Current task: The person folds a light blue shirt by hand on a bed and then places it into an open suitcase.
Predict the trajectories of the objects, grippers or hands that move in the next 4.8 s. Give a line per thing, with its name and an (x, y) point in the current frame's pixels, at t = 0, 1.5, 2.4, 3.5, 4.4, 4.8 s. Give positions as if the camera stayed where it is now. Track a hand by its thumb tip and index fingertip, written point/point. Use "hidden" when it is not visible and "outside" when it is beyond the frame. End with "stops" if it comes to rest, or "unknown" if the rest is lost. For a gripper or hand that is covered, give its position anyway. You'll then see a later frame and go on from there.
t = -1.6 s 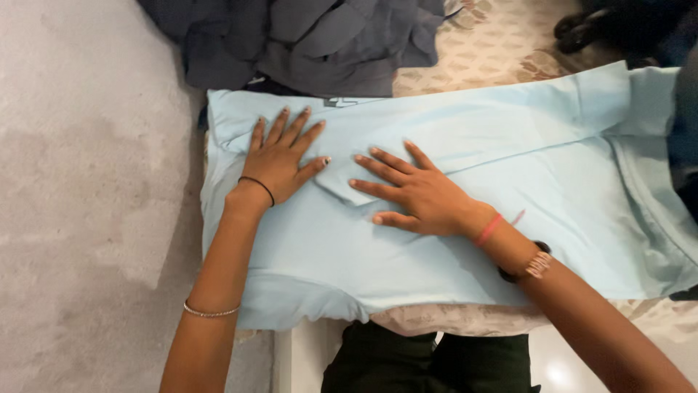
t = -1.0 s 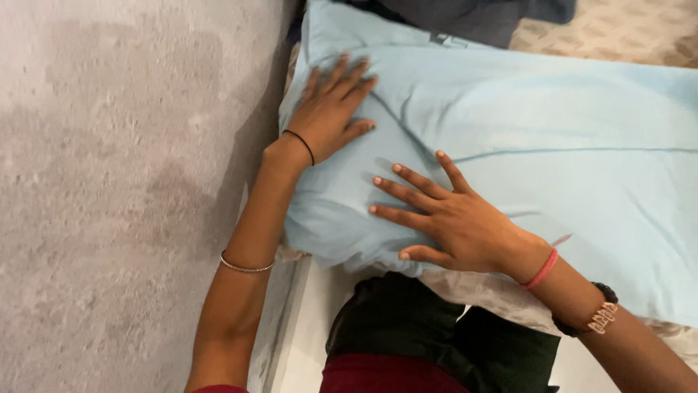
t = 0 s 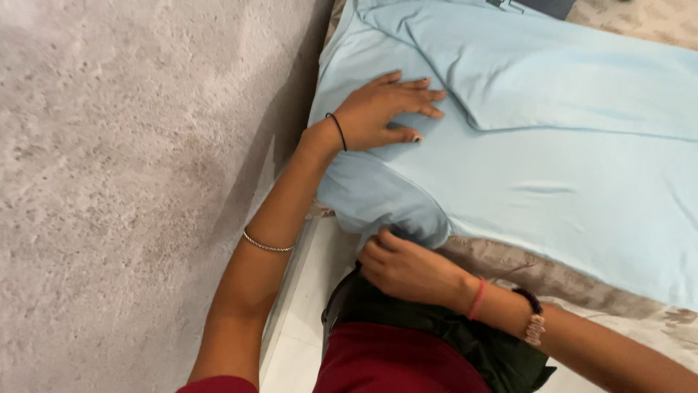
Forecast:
light blue long-sleeved shirt: (523, 142) (584, 135) (600, 110) (594, 120) (588, 125) (583, 125)
left hand: (417, 145)/(440, 119) (404, 86)/(418, 77) (370, 74)/(369, 64) (451, 59)/(468, 44) (504, 67)/(496, 60) (587, 134)/(592, 130)
right hand: (378, 274)/(375, 262) outside (510, 19)/outside (539, 61)/(538, 51) (671, 165)/(683, 159) (670, 147)/(683, 141)

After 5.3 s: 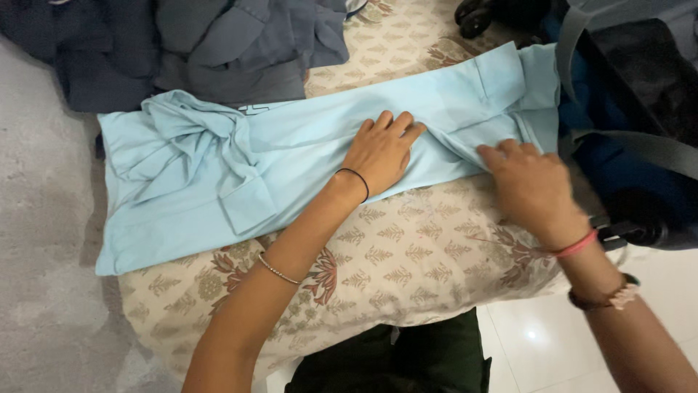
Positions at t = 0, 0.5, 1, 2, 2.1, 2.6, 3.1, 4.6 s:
left hand: (404, 152)/(421, 131) (426, 150)/(444, 124) (522, 137)/(522, 102) (517, 130)/(521, 101) (518, 131)/(522, 101) (523, 132)/(527, 95) (528, 134)/(529, 87) (530, 145)/(538, 90)
right hand: (492, 178)/(484, 150) (525, 84)/(549, 64) (555, 102)/(565, 92) (549, 134)/(551, 120) (542, 141)/(545, 126) (547, 143)/(563, 142) (578, 118)/(582, 118) (597, 143)/(599, 134)

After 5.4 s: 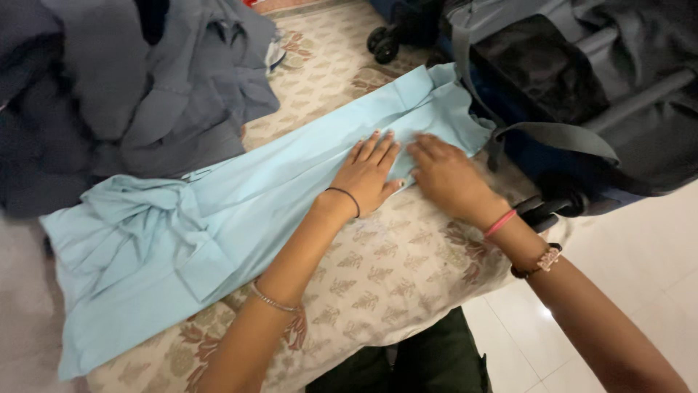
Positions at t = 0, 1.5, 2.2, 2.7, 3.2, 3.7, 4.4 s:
light blue long-sleeved shirt: (284, 202) (273, 206) (278, 202) (279, 202) (273, 203) (269, 204) (276, 202)
left hand: (400, 183)/(394, 142) (305, 201)/(299, 166) (281, 175)/(257, 178) (287, 188)/(282, 173) (312, 202)/(309, 169) (313, 202)/(310, 170) (261, 240)/(254, 205)
right hand: (418, 172)/(415, 144) (323, 208)/(309, 172) (380, 126)/(375, 126) (368, 135)/(380, 135) (369, 144)/(374, 125) (332, 171)/(324, 143) (291, 219)/(275, 187)

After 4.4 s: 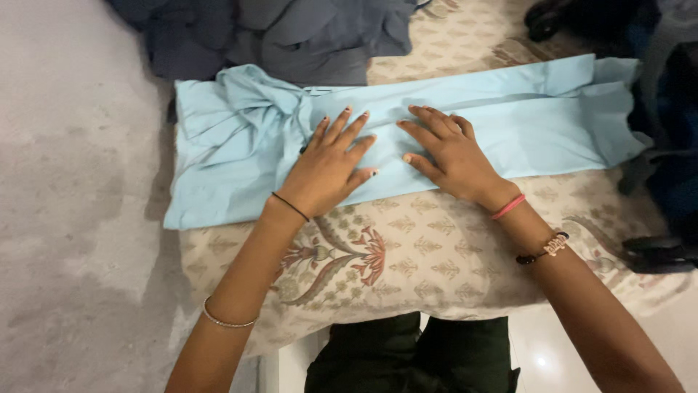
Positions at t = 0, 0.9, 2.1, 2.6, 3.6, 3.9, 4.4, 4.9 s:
left hand: (373, 172)/(374, 137) (255, 147)/(239, 119) (272, 152)/(244, 122) (251, 151)/(251, 146) (309, 123)/(285, 135) (307, 130)/(283, 134) (293, 114)/(278, 124) (252, 124)/(231, 140)
right hand: (406, 161)/(401, 125) (299, 155)/(295, 136) (420, 159)/(415, 144) (471, 134)/(466, 123) (372, 99)/(369, 96) (329, 114)/(342, 113) (339, 77)/(352, 80) (353, 84)/(373, 99)

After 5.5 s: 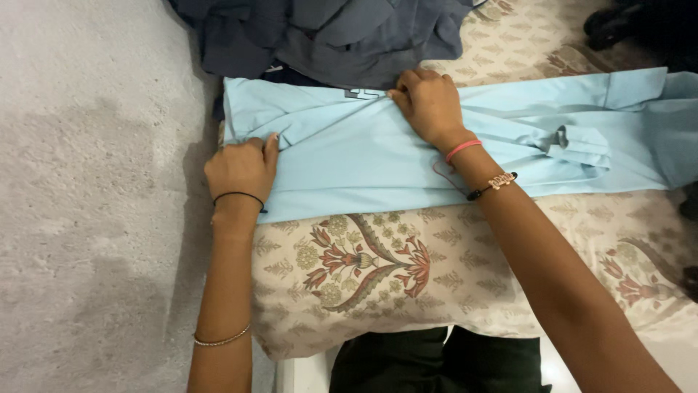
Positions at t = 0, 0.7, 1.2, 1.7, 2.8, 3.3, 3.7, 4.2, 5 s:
light blue long-sleeved shirt: (453, 147) (441, 153) (428, 153) (424, 153) (422, 151) (427, 150) (428, 152) (427, 151) (440, 158)
left hand: (274, 138)/(258, 157) (503, 129)/(499, 118) (528, 115)/(511, 112) (524, 125)/(513, 104) (515, 102)/(506, 99) (520, 103)/(530, 96) (557, 161)/(573, 134) (563, 172)/(569, 130) (467, 167)/(467, 118)
right hand: (389, 94)/(402, 91) (553, 163)/(573, 108) (636, 143)/(666, 101) (635, 142)/(654, 124) (669, 128)/(659, 124) (663, 134)/(650, 123) (686, 122)/(678, 101) (572, 135)/(581, 105) (535, 147)/(549, 110)

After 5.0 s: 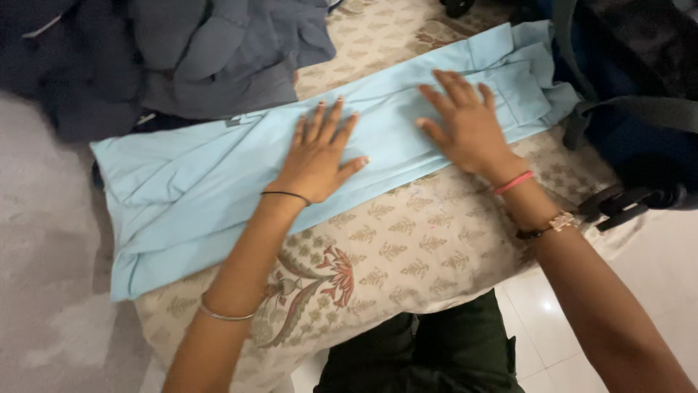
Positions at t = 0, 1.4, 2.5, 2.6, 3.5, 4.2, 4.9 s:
light blue long-sleeved shirt: (338, 158) (341, 145) (338, 141) (336, 139) (338, 146) (335, 144) (348, 145)
left hand: (365, 161)/(352, 113) (175, 193)/(141, 201) (175, 205)/(141, 226) (177, 206)/(144, 216) (114, 155)/(92, 151) (156, 154)/(133, 122) (229, 173)/(225, 143)
right hand: (420, 125)/(422, 87) (203, 169)/(183, 142) (206, 129)/(208, 125) (206, 127)/(197, 116) (223, 221)/(195, 188) (226, 229)/(192, 197) (378, 137)/(367, 106)

